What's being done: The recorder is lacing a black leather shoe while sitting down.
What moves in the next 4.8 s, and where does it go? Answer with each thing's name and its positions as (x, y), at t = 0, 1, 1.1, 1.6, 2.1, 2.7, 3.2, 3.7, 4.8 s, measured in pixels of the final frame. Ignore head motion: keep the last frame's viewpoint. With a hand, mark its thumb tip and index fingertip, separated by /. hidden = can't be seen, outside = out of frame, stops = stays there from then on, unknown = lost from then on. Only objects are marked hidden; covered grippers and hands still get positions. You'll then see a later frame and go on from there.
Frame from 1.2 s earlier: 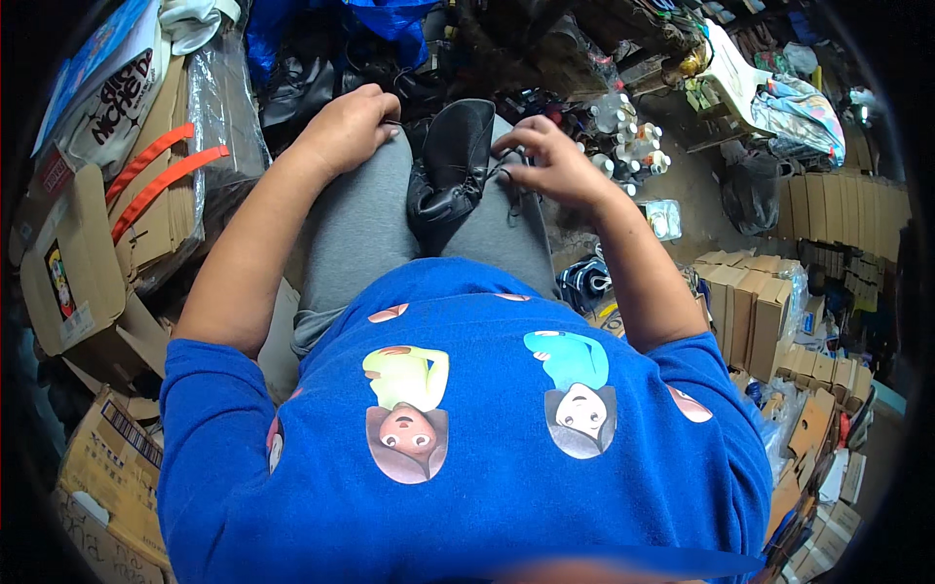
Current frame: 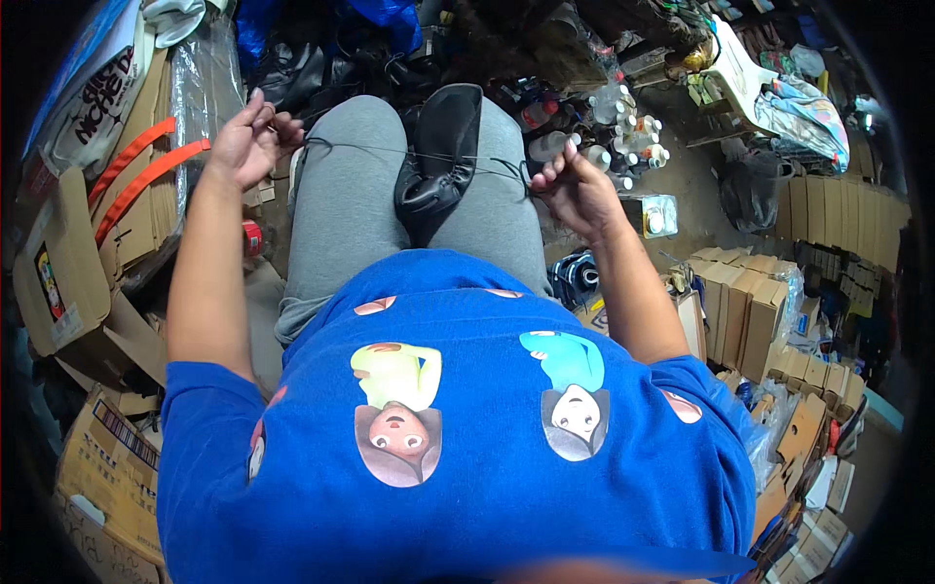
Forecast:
left hand: (261, 88)/(258, 122) (378, 168)/(388, 156) (392, 157)/(404, 145) (408, 167)/(427, 158) (409, 168)/(426, 159) (411, 168)/(428, 160) (418, 154)/(438, 153) (416, 162)/(439, 159) (395, 174)/(406, 165)
right hand: (579, 140)/(572, 170) (491, 185)/(473, 168) (494, 178)/(473, 163) (489, 168)/(472, 161) (494, 169)/(473, 159) (505, 170)/(474, 158) (507, 170)/(466, 157) (501, 172)/(470, 157) (490, 195)/(467, 172)

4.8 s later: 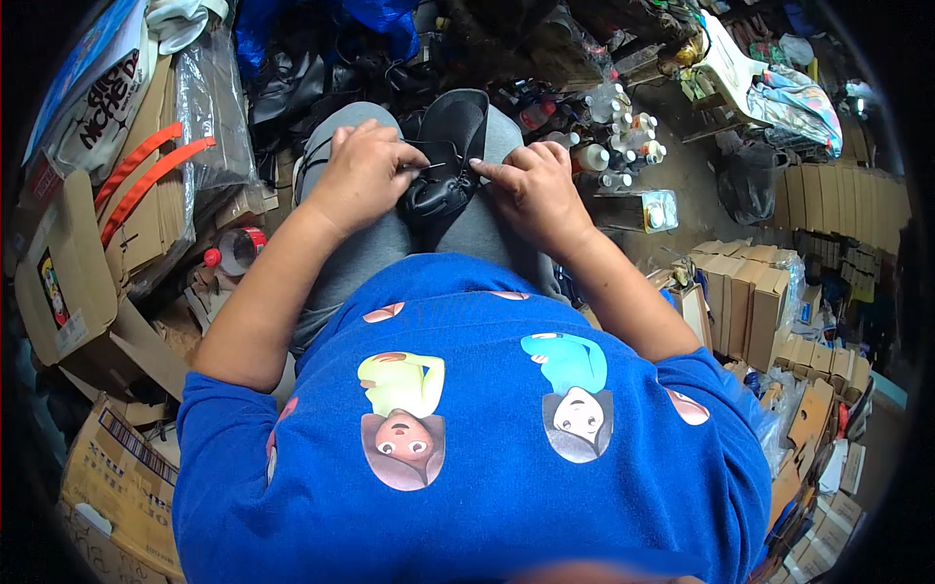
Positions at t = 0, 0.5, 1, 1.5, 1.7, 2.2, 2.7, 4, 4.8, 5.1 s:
black shoelace: (435, 165) (404, 158) (452, 152) (457, 159) (458, 161) (464, 162) (462, 163) (419, 152) stops
left hand: (404, 176)/(415, 167) (315, 139)/(315, 129) (412, 152)/(423, 145) (427, 166)/(439, 160) (425, 165)/(439, 160) (435, 160)/(448, 158) (429, 157)/(448, 157) (334, 47)/(350, 12) (181, 69)/(207, 28) (170, 75)/(194, 36)
right hand: (498, 193)/(474, 172) (498, 195)/(476, 172) (509, 185)/(478, 164) (500, 166)/(476, 157) (499, 166)/(476, 158) (508, 168)/(475, 159) (512, 168)/(474, 158) (491, 174)/(475, 155) stops

